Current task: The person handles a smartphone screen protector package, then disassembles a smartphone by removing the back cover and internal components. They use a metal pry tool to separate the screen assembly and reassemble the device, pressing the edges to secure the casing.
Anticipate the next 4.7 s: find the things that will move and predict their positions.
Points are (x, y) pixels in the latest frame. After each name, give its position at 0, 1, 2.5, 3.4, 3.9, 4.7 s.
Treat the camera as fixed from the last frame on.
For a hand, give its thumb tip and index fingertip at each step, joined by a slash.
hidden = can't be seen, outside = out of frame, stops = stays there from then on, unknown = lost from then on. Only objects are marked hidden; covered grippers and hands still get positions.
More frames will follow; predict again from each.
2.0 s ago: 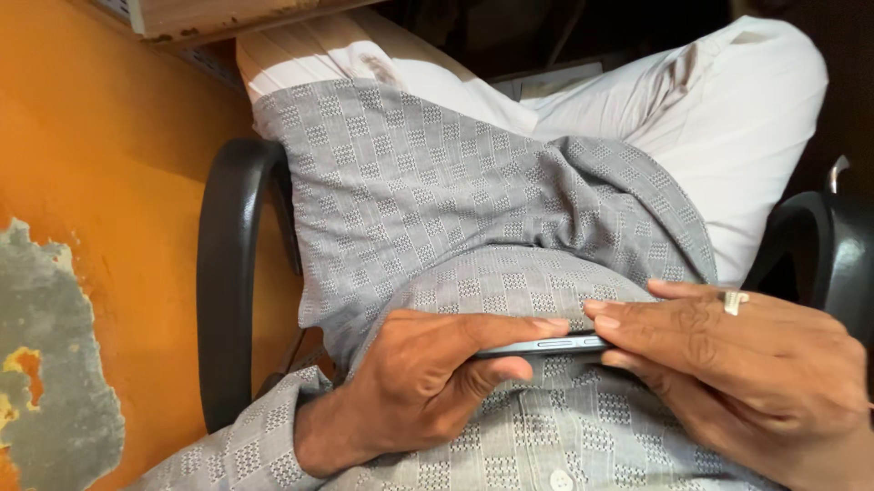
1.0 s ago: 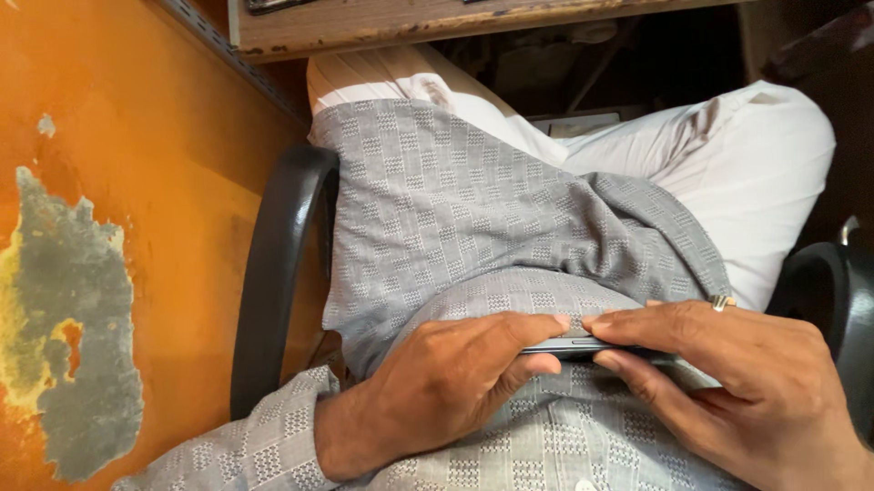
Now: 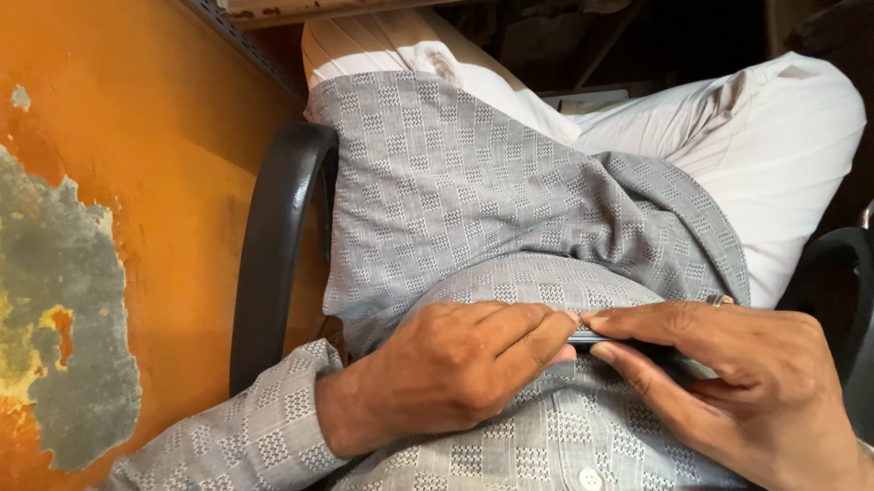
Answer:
dark smartphone with new screen and no back cover: (584, 338) (598, 343) (623, 348) (613, 348) (614, 345) (617, 309)
left hand: (568, 368)/(568, 316) (590, 372)/(595, 322) (576, 366)/(588, 334) (570, 360)/(583, 326) (568, 360)/(581, 327) (555, 299)/(571, 283)
right hand: (613, 358)/(608, 321) (637, 361)/(636, 311) (706, 367)/(705, 328) (725, 357)/(724, 331) (720, 370)/(722, 328) (722, 361)/(727, 319)

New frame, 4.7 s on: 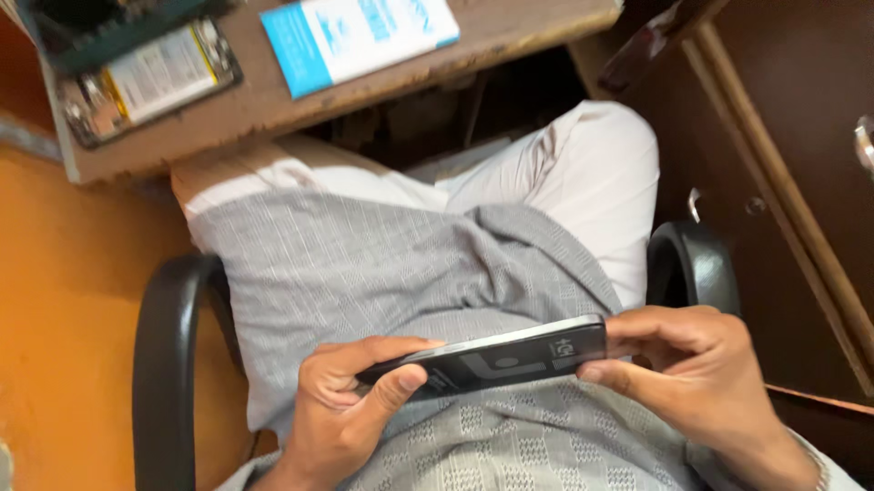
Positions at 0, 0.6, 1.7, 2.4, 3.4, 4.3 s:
dark smartphone with new screen and no back cover: (489, 357) (563, 391) (544, 386) (502, 343) (509, 396) (554, 393)
left hand: (422, 370)/(438, 348) (557, 441)/(543, 354) (517, 419)/(530, 369) (378, 344)/(410, 323) (472, 418)/(476, 378) (522, 404)/(541, 387)
right hand: (594, 374)/(590, 335) (603, 413)/(582, 361) (605, 404)/(589, 365) (556, 395)/(554, 363) (599, 403)/(598, 378) (584, 414)/(587, 381)

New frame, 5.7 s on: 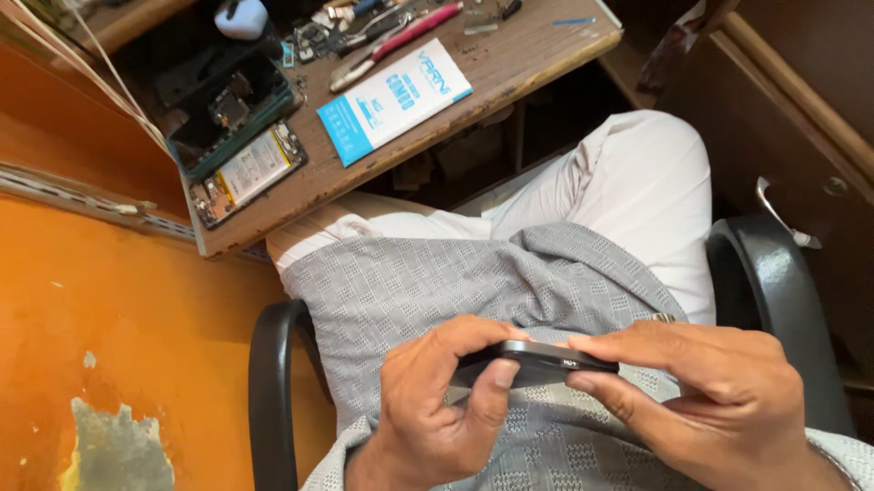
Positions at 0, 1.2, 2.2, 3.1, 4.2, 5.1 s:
dark smartphone with new screen and no back cover: (539, 357) (426, 349) hidden (317, 324) (345, 303) (341, 298)
curved metal tweezers: (369, 52) (369, 52) outside (457, 286) (447, 276) (437, 286)
left hand: (519, 356)/(509, 334) (419, 347)/(403, 332) (360, 273)/(351, 256) (326, 330)/(315, 313) (357, 310)/(343, 290) (352, 305)/(339, 284)
right hand: (588, 381)/(590, 337) (403, 49)/(391, 43) outside (434, 272)/(428, 272) (426, 264)/(416, 270) (407, 276)/(401, 271)

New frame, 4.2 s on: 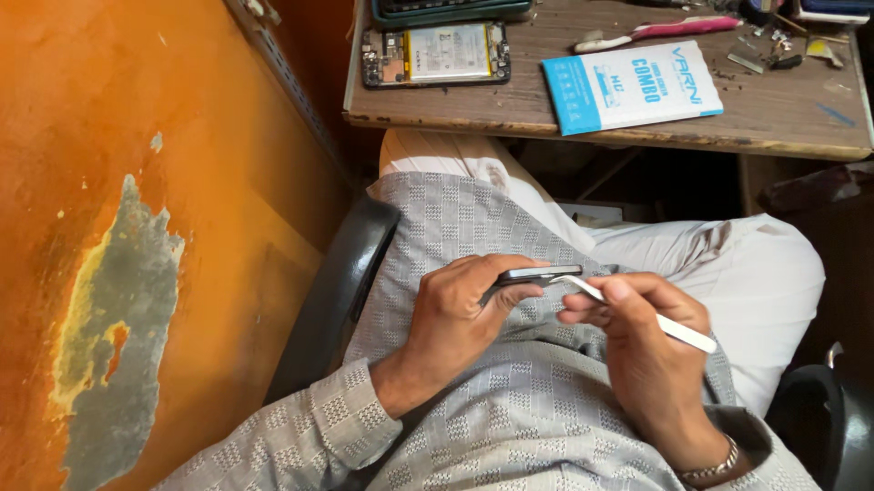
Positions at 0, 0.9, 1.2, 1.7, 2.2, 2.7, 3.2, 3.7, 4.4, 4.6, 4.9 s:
dark smartphone with new screen and no back cover: (533, 277) (530, 269) (530, 269) (531, 267) (530, 267) (531, 271) (527, 269) (533, 283) (558, 290) (637, 324) (642, 400)
curved metal tweezers: (636, 311) (634, 318) (641, 304) (626, 309) (635, 314) (621, 302) (627, 299) (624, 291) (661, 298) (788, 320) (794, 382)
left hand: (544, 291)/(538, 262) (542, 284)/(533, 253) (541, 285)/(530, 254) (542, 285)/(534, 254) (541, 286)/(530, 255) (541, 289)/(530, 258) (537, 284)/(527, 257) (548, 292)/(539, 267) (560, 288)/(562, 266) (640, 299)/(646, 264) (682, 343)/(689, 314)
right hand: (619, 286)/(594, 282) (607, 289)/(590, 276) (625, 277)/(600, 266) (610, 282)/(584, 277) (610, 285)/(589, 275) (610, 278)/(581, 274) (628, 279)/(603, 269) (566, 286)/(562, 265) (585, 295)/(591, 255) (678, 313)/(684, 273) (692, 367)/(693, 329)

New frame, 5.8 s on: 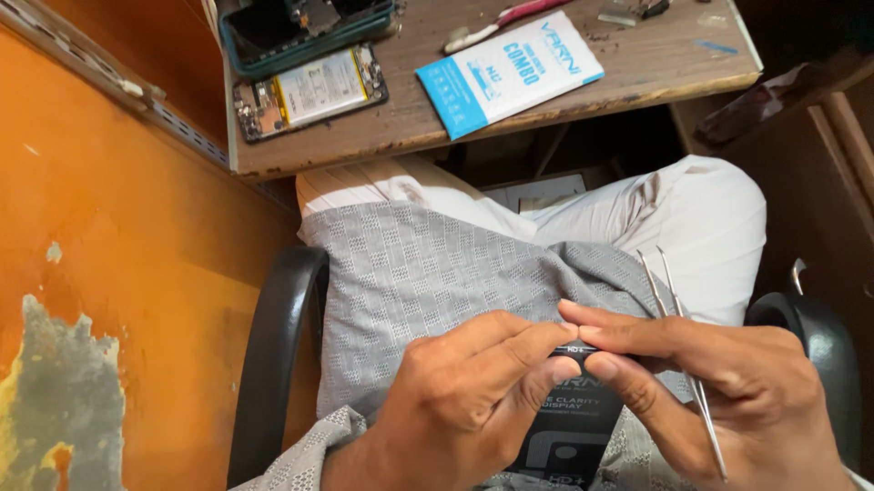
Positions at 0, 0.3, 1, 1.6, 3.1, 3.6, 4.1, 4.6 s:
dark smartphone with new screen and no back cover: (568, 416) (569, 417) (577, 404) (576, 409) (570, 376) (562, 372) (512, 347) (368, 321)
curved metal tweezers: (686, 360) (691, 363) (719, 370) (698, 360) (666, 328) (641, 333) (672, 95) hidden
left hand: (569, 366)/(574, 331) (568, 370)/(573, 338) (595, 390)/(587, 334) (584, 374)/(588, 336) (606, 394)/(574, 363) (604, 393)/(575, 361) (497, 320)/(508, 308) (349, 252)/(385, 274)
right hand: (601, 365)/(590, 337) (601, 370)/(592, 340) (627, 374)/(621, 344) (615, 372)/(606, 347) (589, 366)/(589, 347) (576, 371)/(562, 347) (626, 128)/(601, 70) (535, 62)/(532, 63)

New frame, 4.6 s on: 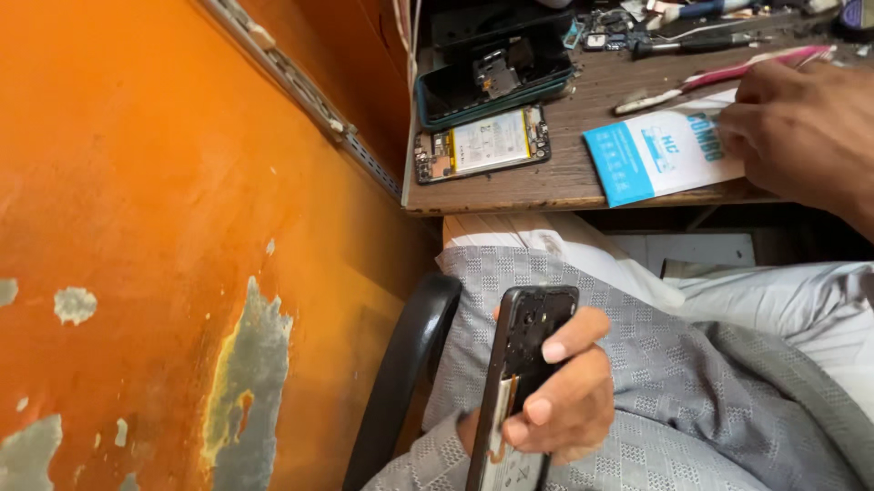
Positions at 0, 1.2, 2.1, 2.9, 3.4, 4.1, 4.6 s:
dark smartphone with new screen and no back cover: (519, 393) (722, 472) (735, 470) outside outside outside outside
left hand: (509, 316)/(545, 352) (741, 382)/(733, 406) (725, 462)/(719, 418) outside outside outside outside
right hand: (737, 133)/(732, 133) (828, 408)/(792, 384) (792, 451)/(794, 417) outside outside outside outside

